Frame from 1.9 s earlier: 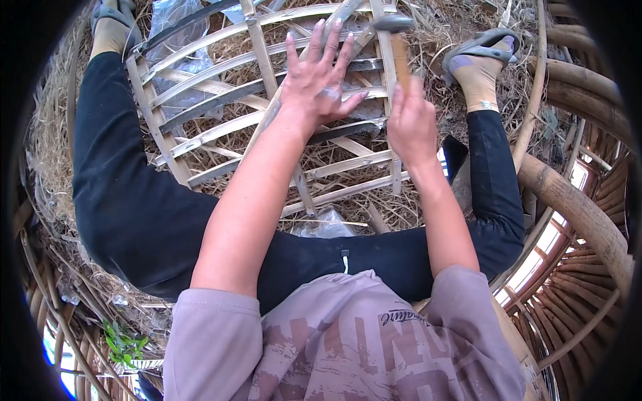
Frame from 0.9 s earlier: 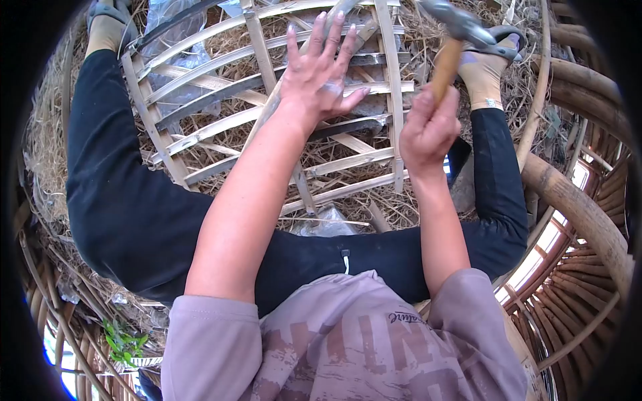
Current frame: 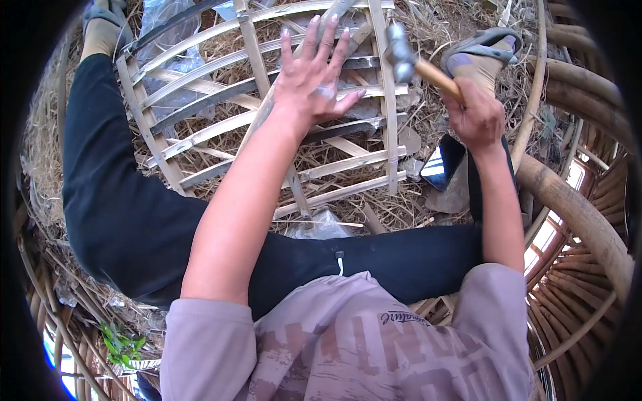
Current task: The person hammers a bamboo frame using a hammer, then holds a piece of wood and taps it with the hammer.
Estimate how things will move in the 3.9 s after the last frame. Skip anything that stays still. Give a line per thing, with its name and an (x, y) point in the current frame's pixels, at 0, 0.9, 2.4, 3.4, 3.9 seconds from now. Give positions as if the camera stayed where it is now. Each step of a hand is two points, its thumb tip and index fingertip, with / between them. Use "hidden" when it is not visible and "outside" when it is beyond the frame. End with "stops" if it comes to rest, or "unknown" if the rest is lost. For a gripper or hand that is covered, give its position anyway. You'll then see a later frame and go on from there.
ball-peen hammer with wooden handle: (437, 78) (420, 60) (392, 82) (416, 83) (389, 74)
right hand: (442, 86)/(454, 86) (424, 72)/(439, 71) (384, 93)/(379, 104) (406, 89)/(387, 100) (383, 89)/(385, 97)

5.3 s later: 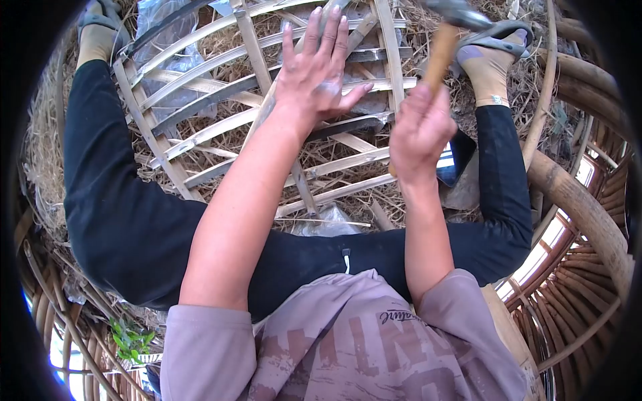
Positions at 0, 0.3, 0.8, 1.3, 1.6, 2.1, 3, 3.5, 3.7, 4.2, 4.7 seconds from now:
ball-peen hammer with wooden handle: (437, 64) (461, 74) (395, 71) (456, 74) (408, 73) (408, 72) (483, 120) (425, 94) (421, 59) (435, 68) (435, 49)
left hand: (366, 81)/(371, 14) (371, 83)/(347, 18) unknown
right hand: (416, 84)/(409, 91) (426, 84)/(417, 92) (387, 87)/(384, 99) (425, 91)/(415, 99) (405, 94)/(412, 98) (405, 88)/(409, 89) (447, 115)/(438, 114) (428, 102)/(448, 91) (427, 68)/(452, 66) (442, 68)/(462, 59) (443, 58)/(462, 52)

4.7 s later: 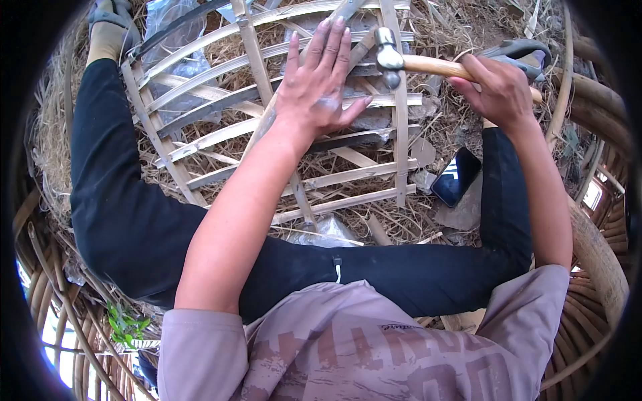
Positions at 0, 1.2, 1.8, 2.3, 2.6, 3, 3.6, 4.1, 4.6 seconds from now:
ball-peen hammer with wooden handle: (441, 67) (432, 81) (442, 79) (434, 74) (436, 71) (436, 62) (438, 91) (455, 93) (402, 103)
left hand: (365, 97)/(346, 32) (365, 97)/(347, 31) (364, 98)/(345, 33) (356, 82)/(362, 31) (366, 93)/(379, 25) (364, 95)/(372, 31) (367, 95)/(365, 26) (367, 92)/(345, 31) (368, 94)/(340, 29)
right hand: (448, 77)/(470, 71) (437, 94)/(461, 86) (446, 88)/(469, 78) (438, 86)/(463, 82) (440, 84)/(460, 78) (440, 76)/(465, 74) (445, 98)/(469, 85) (450, 106)/(441, 113) (395, 107)/(381, 109)

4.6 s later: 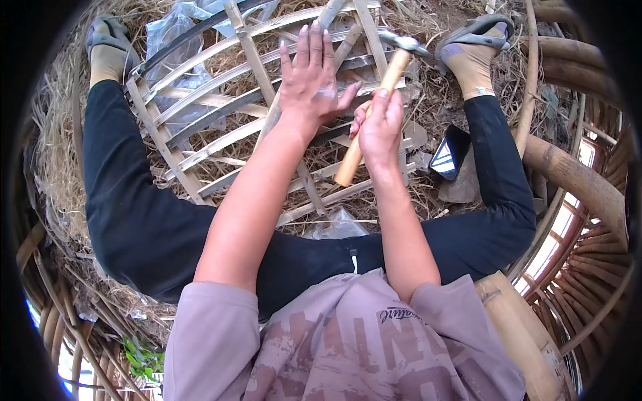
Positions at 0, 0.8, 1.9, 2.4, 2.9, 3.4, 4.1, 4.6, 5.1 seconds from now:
ball-peen hammer with wooden handle: (388, 83) (382, 82) (434, 78) (391, 87) (407, 83) (420, 81) (383, 70) (410, 75) (414, 74)
left hand: (357, 84)/(325, 31) (359, 88)/(326, 33) (358, 86)/(325, 32) (359, 82)/(323, 31) (357, 85)/(324, 33) (357, 85)/(325, 33) (353, 86)/(353, 27) (356, 86)/(350, 27) (355, 84)/(325, 33)
right hand: (383, 87)/(371, 92) (391, 88)/(379, 92) (432, 83)/(413, 83) (388, 88)/(370, 89) (401, 88)/(385, 92) (390, 98)/(398, 88) (381, 92)/(388, 88) (384, 99)/(399, 79) (420, 81)/(425, 70)

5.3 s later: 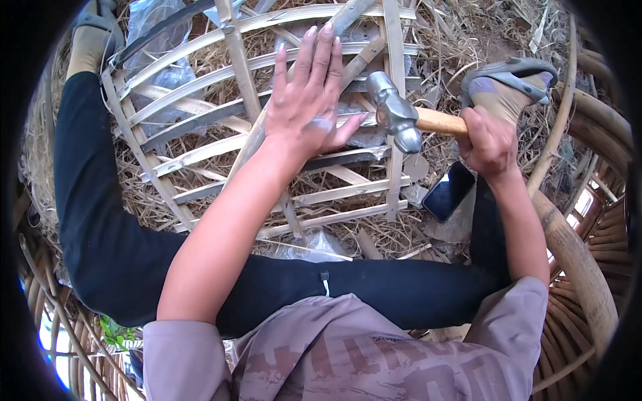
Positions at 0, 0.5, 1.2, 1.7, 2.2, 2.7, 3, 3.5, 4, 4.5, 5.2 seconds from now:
ball-peen hammer with wooden handle: (439, 122) (443, 120) (417, 89) (430, 105) (454, 114) (416, 107) (468, 146) (458, 117) (414, 131) (420, 140) (493, 197)
right hand: (450, 119)/(458, 107) (458, 108)/(466, 102) (433, 107)/(448, 101) (451, 116)/(462, 106) (452, 115)/(468, 108) (439, 119)/(447, 113) (457, 130)/(465, 121) (461, 120)/(442, 133) (404, 135)/(383, 141) (415, 144)/(399, 149) (487, 193)/(474, 205)

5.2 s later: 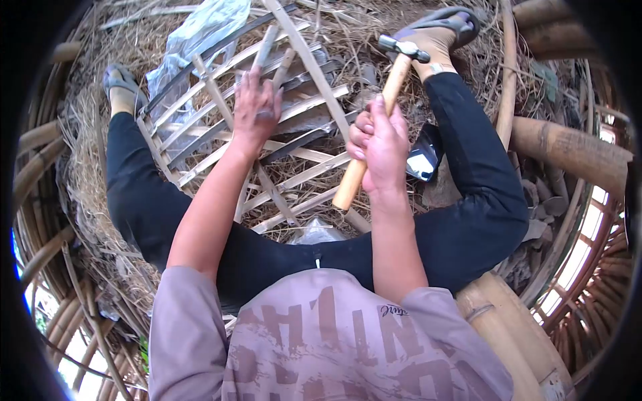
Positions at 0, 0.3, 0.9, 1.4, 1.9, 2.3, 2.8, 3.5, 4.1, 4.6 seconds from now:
ball-peen hammer with wooden handle: (389, 95) (395, 99) (405, 96) (422, 101) (446, 134) (416, 133) (426, 135) (428, 136) (427, 156) (427, 158)
long brown bamboo stick: (282, 70) (278, 68) (257, 71) (283, 76) (249, 95) (260, 59) (314, 4) (313, 59) (324, 203) (327, 213)
left hand: (282, 91)/(269, 86) (275, 85)/(267, 84) (262, 57)/(274, 70) (276, 80)/(304, 93) (204, 108)/(264, 119) (247, 92)/(269, 114) outside/(336, 23) (291, 97)/(288, 74) (319, 228)/(317, 206) (319, 235)/(321, 230)
right hand: (380, 95)/(376, 111) (384, 94)/(377, 105) (394, 90)/(389, 106) (411, 95)/(401, 118) (446, 151)/(415, 157) (420, 139)/(395, 148) (431, 138)/(405, 146) (428, 139)/(404, 142) (407, 200)/(403, 145) (390, 225)/(389, 154)

